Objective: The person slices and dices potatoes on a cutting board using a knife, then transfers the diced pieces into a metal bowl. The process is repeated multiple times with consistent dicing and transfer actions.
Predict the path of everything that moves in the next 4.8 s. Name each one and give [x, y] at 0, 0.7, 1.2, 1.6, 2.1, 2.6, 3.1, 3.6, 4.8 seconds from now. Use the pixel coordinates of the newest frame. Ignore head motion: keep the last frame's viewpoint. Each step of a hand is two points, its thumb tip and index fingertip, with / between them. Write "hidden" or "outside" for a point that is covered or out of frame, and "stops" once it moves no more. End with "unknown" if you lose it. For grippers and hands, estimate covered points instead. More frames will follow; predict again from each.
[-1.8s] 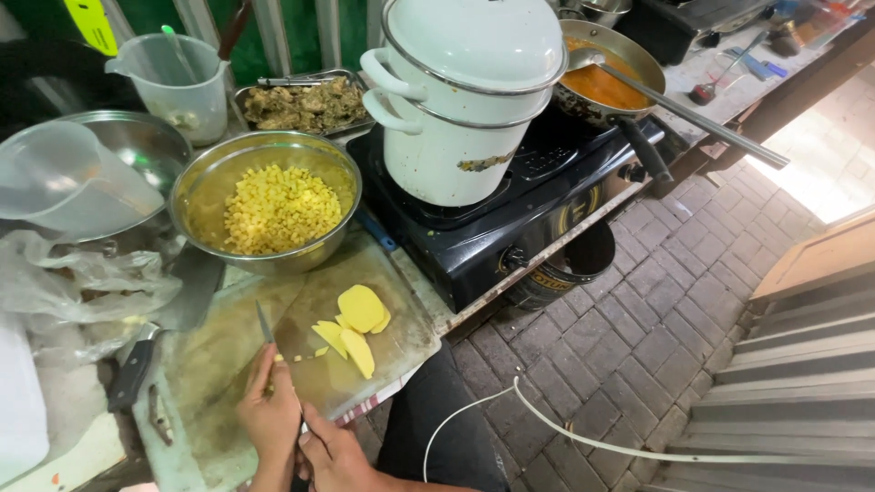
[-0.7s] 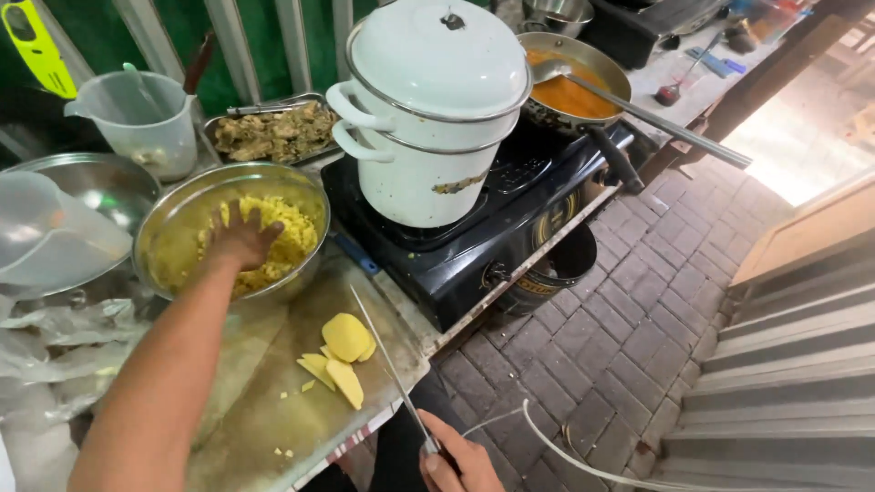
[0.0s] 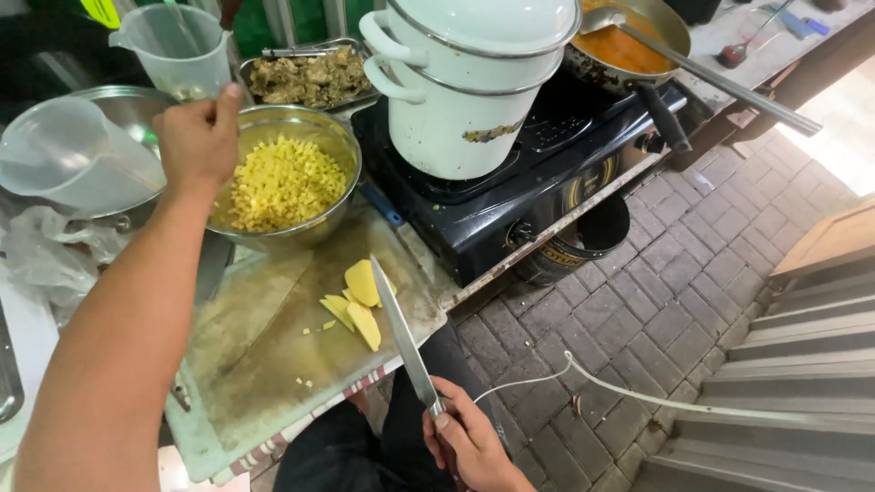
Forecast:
kitchen knife: [413, 362] [415, 358] [390, 384] [373, 390] [344, 404] [341, 404] [297, 341] [371, 300] [440, 348]
left hand: [239, 88]/[230, 140] [287, 328]/[275, 294] [318, 347]/[295, 307] [340, 336]/[322, 312] [331, 328]/[304, 308] [325, 329]/[297, 307] [298, 333]/[263, 304] [248, 142]/[252, 123] [338, 329]/[379, 319]
right hand: [439, 411]/[426, 379] [444, 401]/[435, 385] [425, 416]/[413, 406] [399, 406]/[387, 403] [353, 412]/[340, 403] [347, 409]/[337, 401] [338, 432]/[332, 399] [403, 361]/[392, 336] [453, 399]/[448, 383]

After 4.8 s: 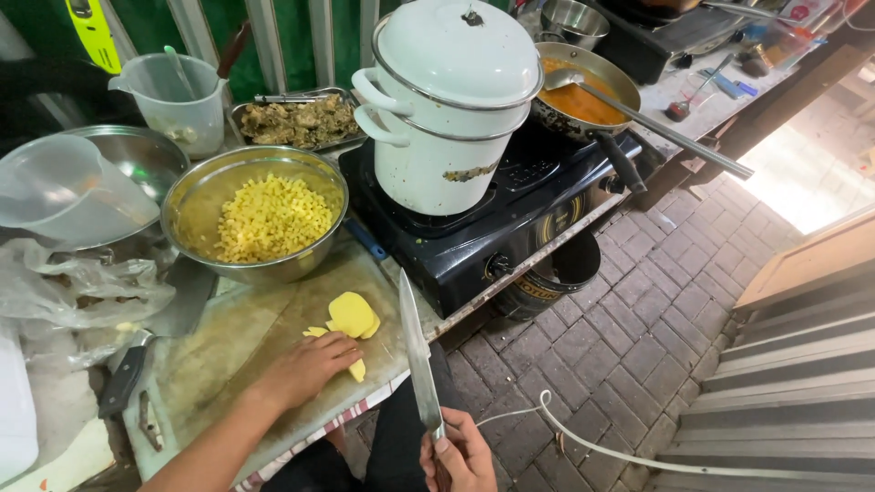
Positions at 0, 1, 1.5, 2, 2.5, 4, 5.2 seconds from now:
kitchen knife: [422, 380] [430, 394] [419, 397] [345, 403] [345, 416] [327, 406] [308, 406]
small bunch of potato strips: [355, 366] [331, 354] [316, 345] [300, 395] [312, 386] [295, 384] [281, 388]
left hand: [321, 365]/[362, 354] [309, 350]/[335, 341] [301, 363]/[316, 338] [304, 410]/[296, 382] [305, 400]/[306, 396] [303, 412]/[301, 406] [293, 420]/[291, 413]
right hand: [436, 431]/[430, 415] [442, 446]/[439, 424] [429, 446]/[426, 423] [390, 452]/[373, 414] [387, 464]/[365, 424] [370, 451]/[346, 414] [352, 448]/[329, 414]

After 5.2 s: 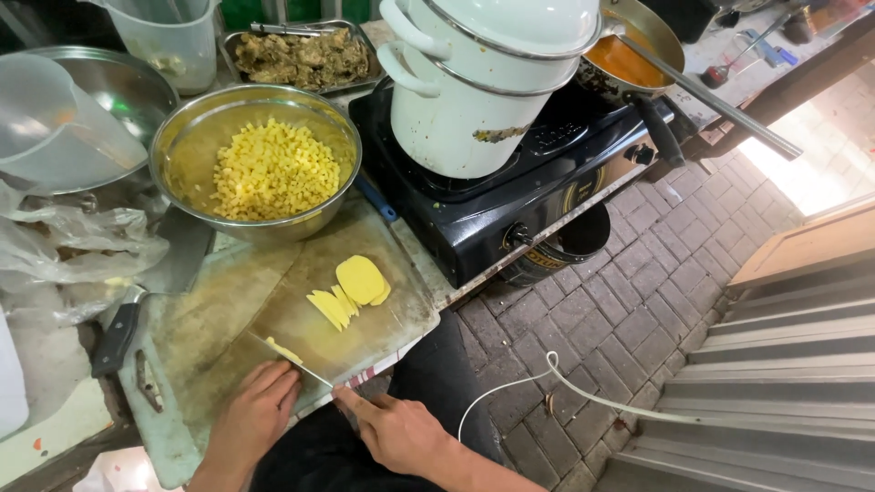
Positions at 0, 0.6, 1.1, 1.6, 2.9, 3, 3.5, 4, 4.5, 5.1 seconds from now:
kitchen knife: [317, 377] [306, 371] [293, 375] [289, 375] [295, 373] [302, 365] [334, 362] [370, 258] [423, 287] [346, 388]
small bunch of potato strips: [286, 354] [281, 354] [272, 359] [271, 362] [273, 359] [281, 362] [301, 343] hidden hidden hidden
left hand: [299, 387]/[297, 379] [298, 390]/[292, 379] [289, 400]/[287, 384] [283, 404]/[281, 393] [277, 403]/[278, 392] [278, 399]/[280, 387] [272, 384]/[267, 370] [372, 292]/[374, 224] [259, 155]/[235, 153] [299, 354]/[261, 330]
right hand: [364, 422]/[339, 385] [356, 418]/[331, 383] [343, 418]/[315, 381] [343, 421]/[314, 385] [339, 421]/[311, 383] [346, 411]/[321, 378] [373, 404]/[375, 386] [381, 305]/[413, 293] [449, 349]/[471, 340] [373, 412]/[364, 398]

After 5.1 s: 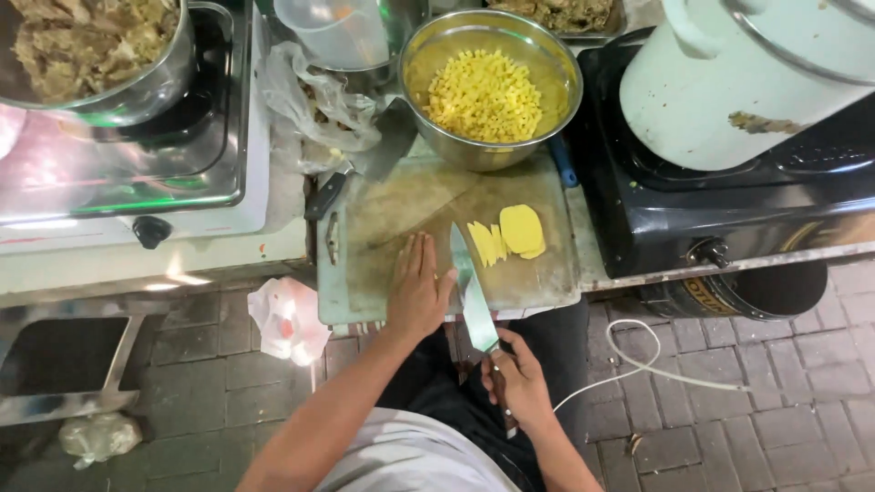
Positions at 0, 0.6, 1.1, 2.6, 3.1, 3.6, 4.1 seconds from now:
kitchen knife: [479, 317] [449, 265] [468, 239] [551, 357] [559, 366] [557, 363] [543, 357]
bunch of potato strips: [487, 243] [487, 243] [487, 243] [487, 243] [487, 243] [498, 257] [493, 254]
left hand: [455, 268]/[430, 236] [463, 252]/[436, 224] [469, 212]/[447, 184] [489, 99]/[498, 94] [479, 235]/[508, 234] [485, 258]/[521, 253] [485, 260]/[510, 242]
right hand: [494, 349]/[489, 334] [450, 333]/[445, 312] [465, 348]/[480, 311] [545, 411]/[540, 395] [555, 419]/[553, 398] [551, 416]/[553, 394] [541, 410]/[540, 388]

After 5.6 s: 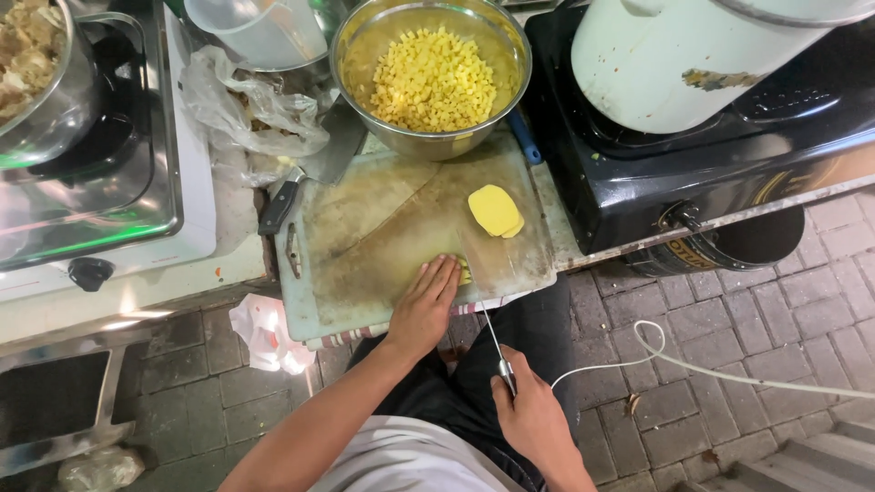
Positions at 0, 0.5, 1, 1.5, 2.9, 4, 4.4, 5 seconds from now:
kitchen knife: [494, 338] [487, 327] [487, 317] [482, 310] hidden [456, 262] [454, 285] [445, 273]
bunch of potato strips: [461, 273] [459, 272] [452, 271] [448, 277] [441, 295] [438, 280] stops
left hand: [445, 295]/[459, 268] [456, 289]/[460, 266] [454, 295]/[457, 270] [457, 291]/[457, 277] [450, 297]/[452, 280] [447, 289]/[444, 274] [444, 286]/[440, 272] [438, 290]/[437, 276]
right hand: [497, 382]/[496, 352] [492, 382]/[491, 351] [498, 379]/[498, 353] [496, 372]/[499, 323] [474, 341]/[474, 299] [473, 319]/[466, 280] [474, 337]/[467, 298] [467, 326]/[460, 284]

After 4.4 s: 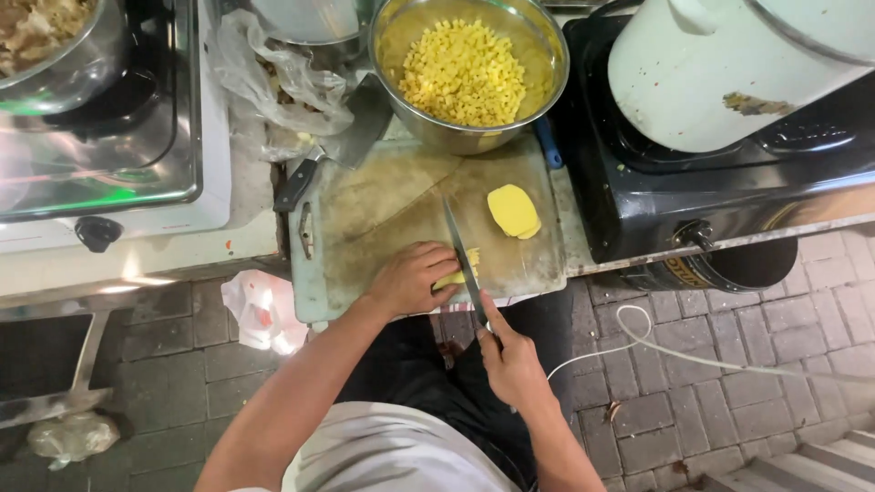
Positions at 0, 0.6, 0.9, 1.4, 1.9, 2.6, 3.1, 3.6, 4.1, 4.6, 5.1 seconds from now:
kitchen knife: [472, 283] [467, 271] [458, 259] [459, 271] [457, 253] [452, 250] [442, 251] [440, 267] [438, 262] [449, 246] [468, 268]
left hand: [462, 284]/[458, 269] [455, 287]/[455, 272] [457, 287]/[455, 271] [453, 287]/[449, 274] [449, 290]/[447, 275] [447, 288]/[444, 277] [446, 287]/[442, 276] [442, 286]/[438, 278] [437, 289]/[431, 281] [429, 271]/[434, 262] [461, 293]/[455, 241]
right hand: [488, 336]/[484, 297] [484, 325]/[480, 283] [473, 316]/[469, 278] [478, 325]/[472, 284] [469, 305]/[465, 263] [470, 303]/[463, 257] [456, 305]/[450, 263] [459, 322]/[453, 282] [460, 320]/[454, 278] [465, 302]/[463, 260] [483, 314]/[484, 273]

